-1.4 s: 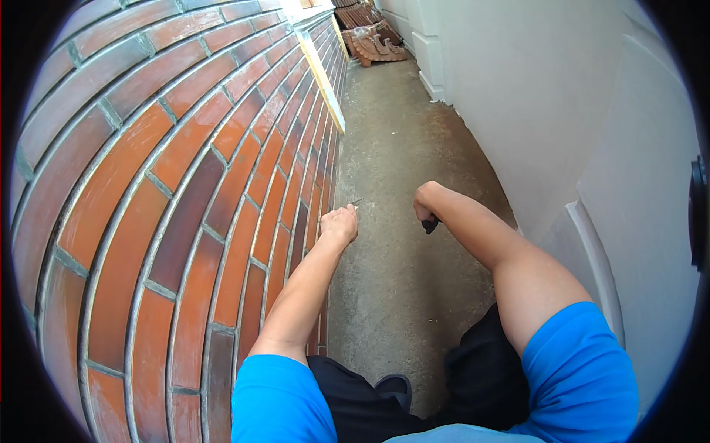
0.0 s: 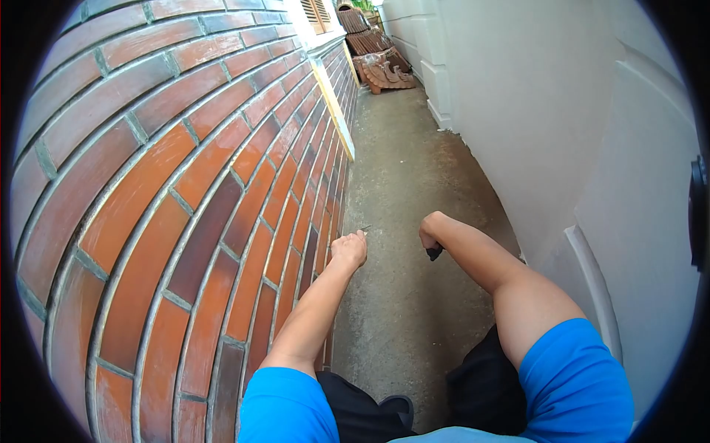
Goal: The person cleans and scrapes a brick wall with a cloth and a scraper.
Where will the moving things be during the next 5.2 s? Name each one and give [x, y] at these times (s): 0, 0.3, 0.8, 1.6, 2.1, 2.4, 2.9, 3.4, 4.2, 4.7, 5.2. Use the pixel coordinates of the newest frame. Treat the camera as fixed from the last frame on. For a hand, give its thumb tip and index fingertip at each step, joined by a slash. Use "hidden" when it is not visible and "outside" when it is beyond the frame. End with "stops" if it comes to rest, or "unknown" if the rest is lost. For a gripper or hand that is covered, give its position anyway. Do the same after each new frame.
metal scraper with blue handle: [363, 230] [362, 231] [363, 229] [364, 229] [365, 230] [363, 231] [363, 231] [361, 229] [362, 227] [344, 212] [295, 147]
dark cloth with red stripe: [434, 253] [435, 253] [434, 251] [433, 252] [430, 252] [423, 252] [424, 252] [424, 254] [426, 254] [396, 239] [336, 251]
left hand: [363, 232]/[353, 246] [362, 233]/[352, 246] [361, 235]/[353, 242] [362, 234]/[355, 242] [363, 234]/[355, 244] [362, 236]/[354, 244] [359, 239]/[355, 241] [358, 238]/[354, 239] [359, 233]/[353, 239] [344, 224]/[338, 223] [304, 155]/[291, 147]
right hand: [441, 248]/[437, 247] [440, 247]/[440, 249] [438, 246]/[437, 246] [437, 247]/[436, 247] [433, 251]/[434, 248] [426, 250]/[426, 247] [428, 247]/[425, 245] [428, 247]/[425, 244] [425, 255]/[424, 247] [390, 236]/[387, 226] [289, 215]/[291, 209]

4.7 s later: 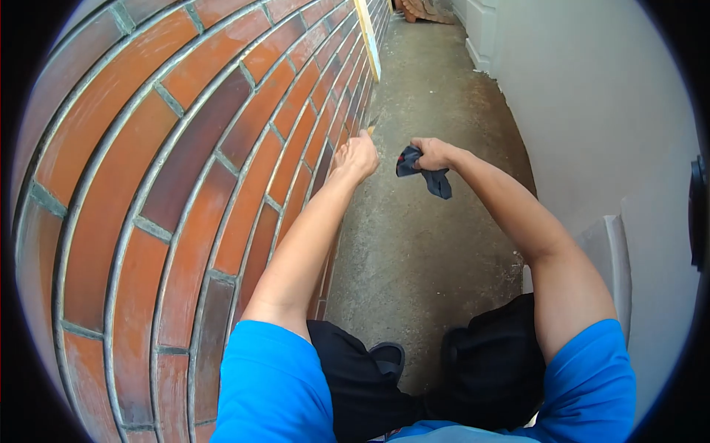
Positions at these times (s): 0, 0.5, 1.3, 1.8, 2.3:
metal scraper with blue handle: [369, 130] [327, 41] outside outside outside
dark cloth with red stripe: [423, 171] [360, 173] [68, 218] [41, 268] [244, 96]
left hand: [368, 143]/[360, 142] [339, 51]/[321, 42] outside outside [413, 31]/[377, 12]
right hand: [417, 166]/[414, 155] [307, 124]/[309, 117] [96, 198]/[59, 200] [62, 246]/[37, 256] [238, 118]/[241, 92]

